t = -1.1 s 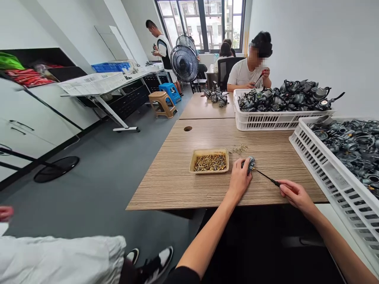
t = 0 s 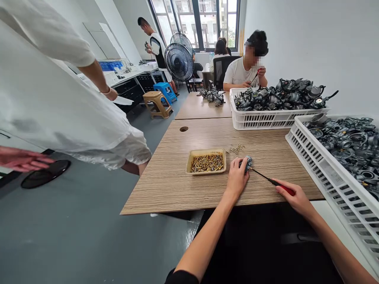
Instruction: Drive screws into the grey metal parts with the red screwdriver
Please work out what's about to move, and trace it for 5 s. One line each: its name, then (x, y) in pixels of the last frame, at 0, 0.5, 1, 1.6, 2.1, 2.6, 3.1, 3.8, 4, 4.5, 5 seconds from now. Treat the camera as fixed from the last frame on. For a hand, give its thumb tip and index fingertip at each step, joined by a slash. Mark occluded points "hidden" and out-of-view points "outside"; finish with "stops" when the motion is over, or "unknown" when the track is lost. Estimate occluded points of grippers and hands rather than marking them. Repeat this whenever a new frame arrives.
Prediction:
right hand: (275, 186)/(270, 182) (277, 186)/(271, 177) (275, 182)/(267, 189) (278, 183)/(281, 190) (279, 183)/(277, 190) (278, 184)/(274, 191) (277, 184)/(271, 192) (277, 184)/(270, 193) (273, 185)/(270, 191) (271, 187)/(275, 199) (270, 187)/(272, 199)

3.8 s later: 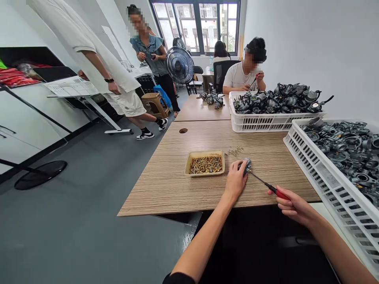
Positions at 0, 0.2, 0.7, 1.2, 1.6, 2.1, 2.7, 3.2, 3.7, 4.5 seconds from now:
red-handled screwdriver: (271, 188) (269, 186) (269, 188) (267, 189) (267, 189) (275, 185) (276, 183) stops
left hand: (244, 173)/(248, 160) (244, 172)/(248, 160) (245, 172)/(249, 160) (243, 172)/(248, 160) (243, 173)/(243, 158) (247, 170)/(242, 160) (245, 169)/(246, 167) (229, 154)/(229, 153) (230, 154)/(231, 155) (226, 155)/(226, 156)
right hand: (274, 186)/(268, 195) (271, 186)/(268, 193) (268, 189)/(272, 201) (267, 189)/(270, 201) (268, 189)/(270, 200) (278, 183)/(275, 194) stops

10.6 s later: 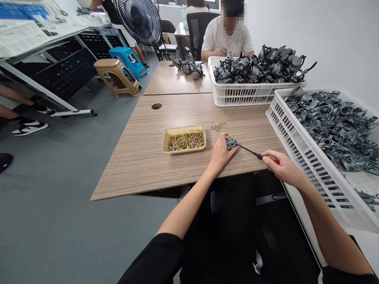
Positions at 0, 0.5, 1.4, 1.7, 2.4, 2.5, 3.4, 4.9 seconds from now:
red-handled screwdriver: (258, 155) (255, 157) (255, 157) (255, 157) (253, 158) (252, 158) (251, 154) (252, 151)
left hand: (236, 147)/(230, 135) (235, 147)/(230, 133) (235, 147)/(231, 135) (235, 147)/(231, 135) (232, 147)/(229, 137) (231, 146)/(229, 137) (227, 145)/(224, 136) (226, 144)/(223, 135)
right hand: (262, 158)/(261, 162) (258, 159)/(257, 162) (258, 159)/(257, 163) (257, 159)/(256, 163) (256, 161)/(260, 162) (255, 162)/(260, 162) (257, 155)/(259, 158) (257, 156)/(258, 157)

